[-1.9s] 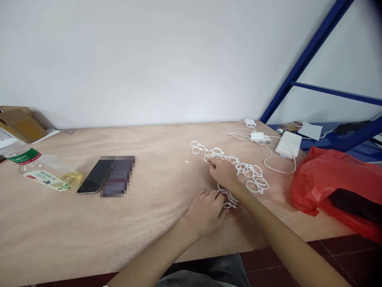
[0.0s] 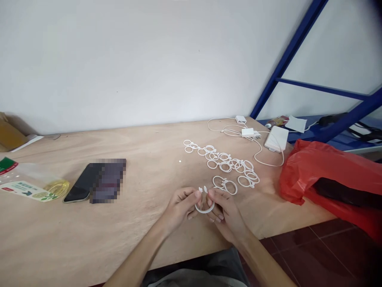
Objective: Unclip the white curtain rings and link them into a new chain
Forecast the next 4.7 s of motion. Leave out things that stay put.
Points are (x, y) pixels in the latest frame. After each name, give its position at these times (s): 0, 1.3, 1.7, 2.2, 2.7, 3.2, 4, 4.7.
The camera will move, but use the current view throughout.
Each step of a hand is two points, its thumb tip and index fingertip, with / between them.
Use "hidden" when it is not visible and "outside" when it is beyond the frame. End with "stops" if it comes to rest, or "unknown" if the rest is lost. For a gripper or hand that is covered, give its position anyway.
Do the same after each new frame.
white curtain ring: (205, 203) (220, 201) (220, 201) hidden hidden hidden hidden hidden
white curtain ring: (225, 167) (196, 185) (196, 221) (206, 206) (215, 199) (216, 200) hidden hidden
white curtain ring: (244, 181) (244, 181) (244, 181) (244, 181) (239, 182) (246, 181) (244, 179) (197, 222)
left hand: (202, 190)/(198, 207) (197, 180)/(198, 191) (197, 213)/(186, 233) (202, 194)/(194, 217) (210, 191)/(209, 200) (218, 185)/(222, 182) (235, 192)/(239, 186) (200, 213)/(198, 232)
right hand: (209, 188)/(210, 205) (198, 188)/(200, 183) (200, 214)/(200, 228) (211, 195)/(207, 213) (234, 180)/(228, 178) (254, 185)/(246, 181) (246, 181)/(243, 179) (199, 219)/(202, 204)

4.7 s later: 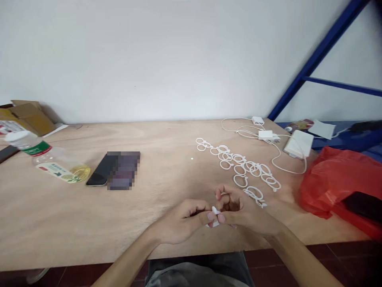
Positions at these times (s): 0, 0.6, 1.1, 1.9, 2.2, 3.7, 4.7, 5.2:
white curtain ring: (214, 218) (202, 207) (213, 199) (240, 198) hidden hidden hidden hidden
white curtain ring: (272, 183) (272, 183) (272, 183) (281, 188) (289, 191) (237, 208) (251, 215) (260, 219)
white curtain ring: hidden hidden hidden hidden hidden (276, 180) (233, 193) (195, 222)
left hand: (218, 210)/(213, 228) (193, 196)/(188, 217) (213, 196)/(210, 211) (240, 191)/(242, 184) (246, 191)/(247, 188) (229, 195)/(225, 214) (232, 192)/(235, 203) (194, 208)/(188, 234)
right hand: (215, 216)/(217, 202) (214, 194)/(220, 215) (227, 191)/(223, 193) (275, 192)/(272, 188) (274, 189)/(275, 196) (243, 194)/(239, 203) (243, 194)/(237, 204) (200, 214)/(204, 226)

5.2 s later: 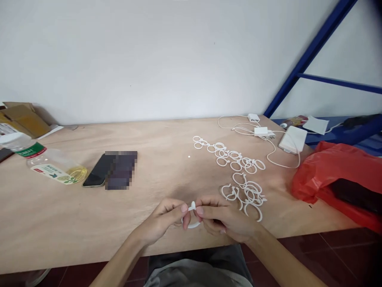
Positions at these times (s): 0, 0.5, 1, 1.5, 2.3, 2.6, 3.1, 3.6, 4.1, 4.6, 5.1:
white curtain ring: (253, 212) (253, 212) hidden hidden hidden (256, 211) (256, 211) (257, 210) (270, 206) (284, 202) (285, 197)
white curtain ring: (191, 217) (194, 205) (220, 205) (223, 200) (223, 200) (221, 200) (226, 199) (226, 199) (220, 204) (245, 194) (247, 189)
left hand: (190, 204)/(185, 230) (184, 193)/(178, 217) (161, 183)/(162, 179) (136, 160)/(133, 153) (137, 160)/(133, 152) (167, 171)/(164, 160) (209, 174)/(210, 166) (199, 177)/(200, 169) (199, 182)/(202, 173) stops
right hand: (196, 209)/(200, 221) (206, 194)/(208, 215) (219, 194)/(227, 211) (229, 191)/(229, 190) (232, 191)/(232, 189) (209, 204)/(208, 186) (221, 196)/(220, 181) (228, 158)/(232, 152) (213, 196)/(210, 179) (237, 194)/(234, 178) (234, 171)/(231, 172)

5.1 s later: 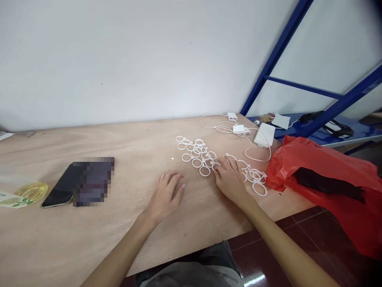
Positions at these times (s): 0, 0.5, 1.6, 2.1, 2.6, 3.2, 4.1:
white curtain ring: (217, 167) (190, 196) (219, 181) (230, 178) stops
white curtain ring: (205, 171) (205, 171) (205, 171) (205, 171) (190, 179) (189, 203) (208, 196)
left hand: (183, 185)/(185, 177) (190, 189)/(193, 201) (196, 197)/(198, 195) (188, 193)/(192, 190) (181, 178)/(184, 175) (190, 191)/(188, 205) (203, 183)/(202, 200)
right hand: (217, 169)/(214, 170) (196, 191)/(194, 197) (218, 181)/(218, 189) (220, 172)/(215, 172) (193, 181)/(194, 184) (190, 197)/(196, 208) (215, 185)/(215, 201)

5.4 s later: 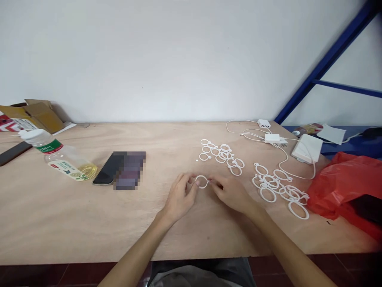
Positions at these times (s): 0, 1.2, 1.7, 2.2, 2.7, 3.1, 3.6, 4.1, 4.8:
white curtain ring: (202, 182) (215, 198) (242, 195) (251, 192) (260, 190) stops
white curtain ring: (236, 171) (236, 171) (236, 171) (236, 171) (217, 202) (227, 209) (235, 197) (245, 183) (245, 183)
white curtain ring: (239, 163) (239, 163) (239, 163) (239, 163) (239, 163) (239, 163) (239, 163) (239, 163) (226, 203)
left hand: (198, 182)/(199, 177) (208, 185)/(206, 200) (222, 200)/(225, 196) (217, 202)/(222, 196) (216, 192)/(215, 204) (228, 199)/(217, 211) (232, 194)/(236, 199) (223, 202)/(229, 195) (228, 199)/(230, 211)
right hand: (213, 182)/(206, 181) (218, 191)/(210, 203) (241, 197)/(236, 198) (234, 173)/(233, 173) (221, 199)/(221, 206) (230, 198)/(234, 216) (240, 191)/(237, 203) (246, 171)/(244, 169) (229, 199)/(229, 205)

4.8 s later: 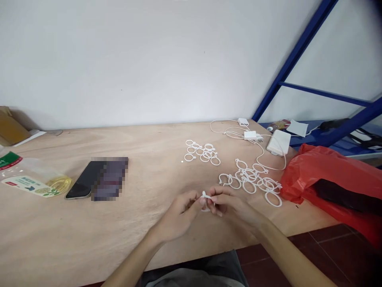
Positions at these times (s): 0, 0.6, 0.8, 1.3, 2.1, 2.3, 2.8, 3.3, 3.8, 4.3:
white curtain ring: (207, 202) (209, 198) (216, 196) (235, 192) (235, 192) (235, 192) (235, 192) (235, 192) hidden hidden
white curtain ring: (215, 161) (215, 161) (215, 161) (215, 161) (202, 197) (200, 208) (209, 209) (215, 200) (225, 194) (223, 197)
left hand: (207, 197)/(211, 208) (205, 186)/(201, 205) (213, 194)/(216, 202) (203, 199)/(207, 195) (204, 191)/(205, 204) (206, 201)/(200, 212) (205, 195)/(202, 211) (210, 188)/(209, 204) (204, 197)/(209, 196) (196, 190)/(200, 188)
right hand: (209, 197)/(210, 203) (218, 186)/(217, 199) (217, 190)/(217, 199) (220, 166)/(219, 166) (207, 198)/(203, 203) (201, 198)/(203, 212) (210, 196)/(214, 211) (215, 188)/(218, 202) (224, 176)/(223, 176) (188, 163)/(190, 165)

